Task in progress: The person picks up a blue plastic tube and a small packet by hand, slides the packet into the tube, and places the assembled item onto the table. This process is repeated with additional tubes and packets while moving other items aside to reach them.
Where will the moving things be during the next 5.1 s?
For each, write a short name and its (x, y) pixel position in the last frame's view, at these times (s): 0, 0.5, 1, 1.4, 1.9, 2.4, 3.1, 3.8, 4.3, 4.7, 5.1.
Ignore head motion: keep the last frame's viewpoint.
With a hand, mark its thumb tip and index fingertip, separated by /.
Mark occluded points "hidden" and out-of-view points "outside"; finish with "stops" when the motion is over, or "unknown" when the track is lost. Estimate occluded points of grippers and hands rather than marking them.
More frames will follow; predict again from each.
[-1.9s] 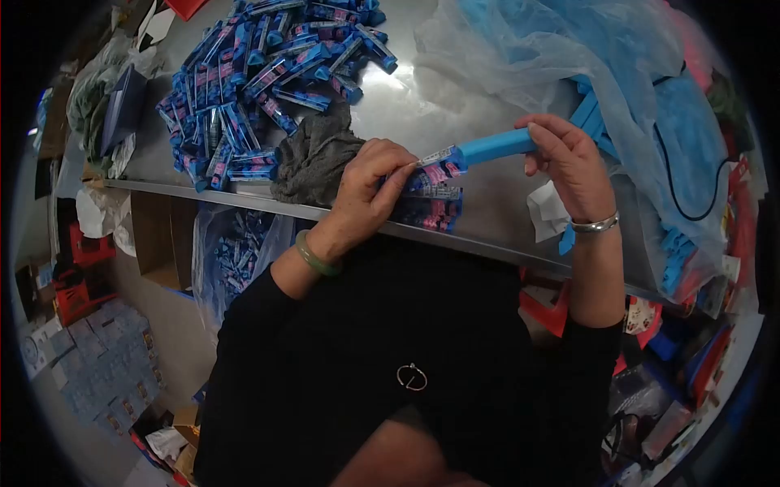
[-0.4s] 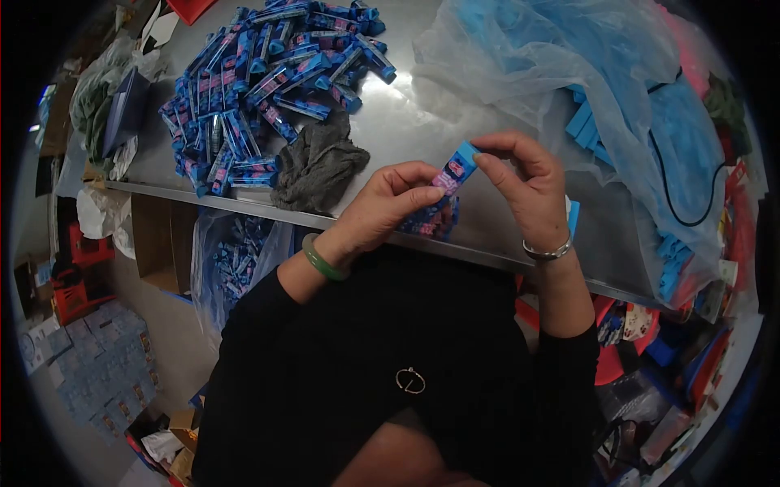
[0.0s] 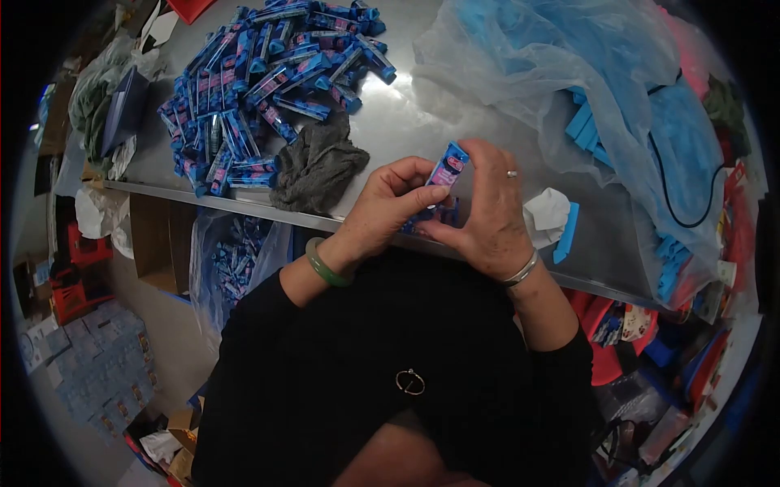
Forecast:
blue plastic tube: hidden hidden hidden hidden hidden (536, 101) (484, 148) (440, 166) (434, 162) (376, 114) (194, 63)
blue and pink printed packet: hidden hidden hidden (431, 199) (433, 196) (429, 177) (433, 182) (439, 167) (434, 162) (376, 114) (194, 63)
blue and pink printed packet: hidden hidden hidden hidden hidden (442, 186) (449, 184) (455, 186) (464, 177) (469, 161) (460, 169)
large translucent bag of blue tubes: (603, 84) (603, 84) (603, 84) (597, 78) (578, 60) (604, 83) stops
left hand: (443, 190)/(448, 181) (433, 173)/(441, 168) (283, 42)/(271, 22) (416, 204)/(418, 184) (420, 197)/(417, 192) (413, 183)/(414, 180) (418, 183)/(421, 179) (441, 171)/(450, 170) (430, 162)/(447, 162) (377, 124)/(385, 115) (218, 54)/(199, 32)
right hand: (435, 218)/(462, 145) (433, 217)/(469, 135) (550, 88)/(556, 74) (539, 77)/(550, 73) (546, 99)/(552, 95) (528, 126)/(523, 108) (522, 125)/(507, 116) (439, 197)/(461, 134) (438, 199)/(479, 123) (476, 154)/(478, 131) (469, 164)/(468, 157)

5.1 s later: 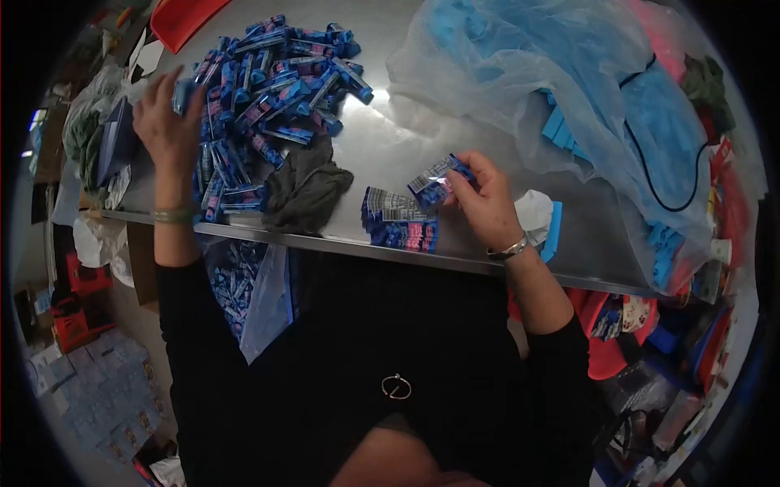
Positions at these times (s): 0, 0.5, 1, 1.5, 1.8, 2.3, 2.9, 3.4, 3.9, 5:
blue plastic tube: hidden hidden (549, 110) (542, 104) (524, 119) (475, 157) (469, 163) (431, 194) (429, 198) (153, 108)
blue and pink printed packet: (439, 180) (424, 184) (429, 190) (426, 189) (426, 192) (424, 196) (423, 191) (430, 197) (429, 198) (153, 108)
left hand: (203, 86)/(184, 66) (411, 187)/(410, 188) (414, 197)/(420, 198) (410, 196)/(416, 197) (408, 197)/(411, 192) (403, 199)/(409, 195) (400, 197)/(406, 190) (424, 210)/(434, 201) (423, 202)/(437, 201) (155, 114)/(148, 112)
right hand: (447, 175)/(447, 168) (536, 148)/(528, 127) (559, 136)/(546, 122) (549, 135)/(536, 121) (524, 136)/(522, 108) (505, 141)/(497, 127) (488, 156)/(489, 136) (451, 190)/(450, 163) (425, 232)/(445, 154) (431, 232)/(449, 173)

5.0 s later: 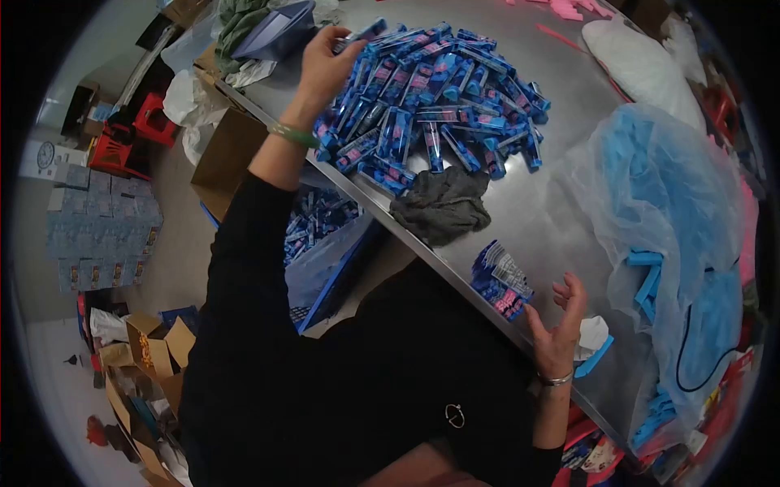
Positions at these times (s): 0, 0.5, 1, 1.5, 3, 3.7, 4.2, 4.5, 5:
blue plastic tube: (647, 287) (647, 287) (645, 288) (644, 286) (582, 294) (552, 303) (550, 308) (560, 301) (566, 310)
blue and pink printed packet: hidden hidden (529, 287) (527, 286) (531, 287) (545, 300) (544, 304) (554, 297) (559, 305)
dark gray cloth: (442, 205) (442, 205) (442, 205) (459, 203) (480, 228) stops
left hand: (361, 42)/(351, 35) (490, 267)/(519, 242) (510, 288)/(524, 274) (453, 230)/(466, 214) (522, 284)/(532, 281) (551, 291)/(556, 301) (552, 293)/(559, 308) (562, 285)/(569, 302) (565, 298)/(573, 311)
right hand: (528, 309)/(568, 274) (572, 297)/(595, 275) (634, 293)/(643, 298) (640, 295)/(649, 297) (613, 291)/(607, 280) (527, 322)/(576, 284) (518, 325)/(578, 286) (527, 317)/(587, 279) (531, 324)/(595, 298)

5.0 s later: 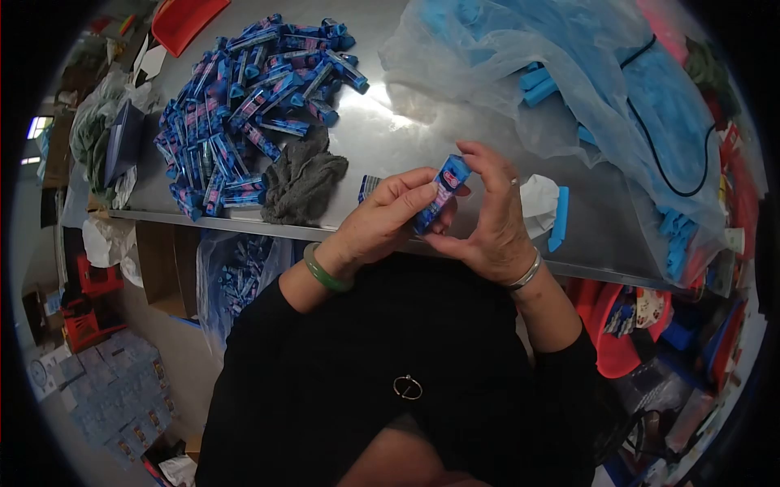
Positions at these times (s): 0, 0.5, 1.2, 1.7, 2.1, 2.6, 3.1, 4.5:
blue plastic tube: hidden hidden (536, 81) (534, 103) (522, 134) (479, 146) (475, 156) (430, 190)
left hand: (434, 182)/(465, 189) (431, 185)/(462, 193) (343, 85)/(336, 61) (418, 196)/(415, 183) (413, 193)/(409, 189) (413, 186)/(413, 181) (412, 191)/(418, 186) (427, 174)/(448, 180)
right hand: (435, 233)/(466, 157) (431, 232)/(456, 163) (543, 106)/(529, 88) (533, 118)/(531, 97) (528, 138)/(531, 116) (525, 124)/(510, 116) (513, 124)/(498, 120) (426, 228)/(446, 150)

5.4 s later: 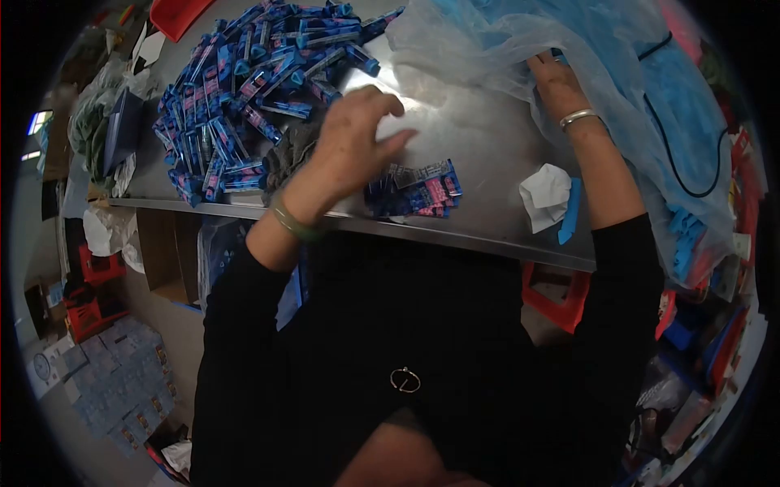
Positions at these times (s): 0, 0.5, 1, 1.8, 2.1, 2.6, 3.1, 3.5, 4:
blue plastic tube: hidden (541, 92) (497, 131) (444, 168) (449, 172) (444, 179) (319, 17) (338, 27) (338, 27)
blue and pink printed packet: (423, 173) (432, 174) (434, 171) (444, 169) (448, 173) (444, 179) (319, 17) (338, 27) (338, 27)
left hand: (407, 133)/(397, 115) (422, 177)/(416, 175) (427, 177)/(428, 176) (437, 169)/(450, 169) (444, 166)/(456, 167) (438, 161)/(461, 167) (330, 28)/(323, 7) (425, 185)/(419, 170) (423, 178)/(421, 175)
right hand: (551, 71)/(527, 49) (540, 106)/(544, 92) (543, 118)/(524, 104) (448, 194)/(471, 121) (434, 217)/(471, 128) (436, 216)/(462, 136) (534, 101)/(537, 75) (513, 65)/(509, 48) (518, 76)/(514, 55)

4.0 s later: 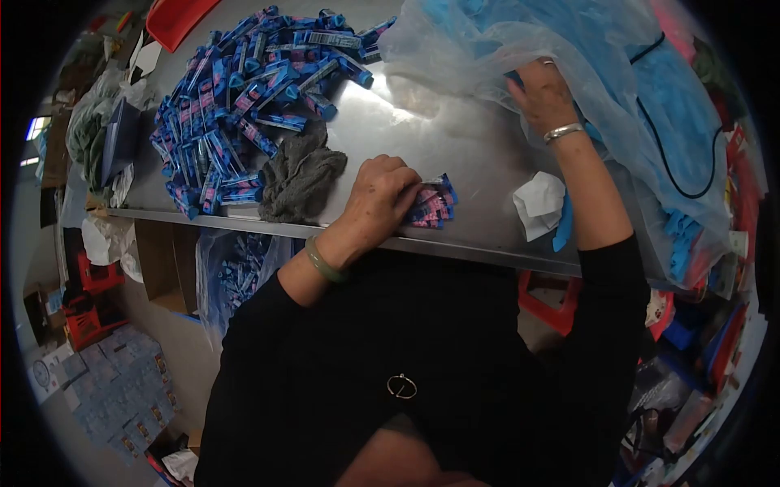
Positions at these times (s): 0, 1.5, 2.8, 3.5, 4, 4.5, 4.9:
blue plastic tube: (517, 79) (464, 168) (444, 189) (443, 186) (338, 62) (290, 42) (290, 42)
blue and pink printed packet: (427, 187) (438, 186) (444, 189) (443, 186) (338, 62) (290, 42) (290, 42)
blue plastic tube: hidden hidden hidden hidden hidden (563, 71) (541, 79)
left hand: (417, 189)/(414, 187) (437, 194)/(448, 185) (438, 192)/(453, 192) (439, 197)/(448, 180) (344, 77)/(343, 57) (419, 196)/(415, 181) (423, 190)/(415, 181)
right hand: (511, 84)/(506, 63) (489, 165)/(478, 142) (439, 226)/(466, 150) (438, 228)/(473, 143) (556, 145)/(565, 111) (567, 93)/(563, 78) (564, 80)/(556, 67)

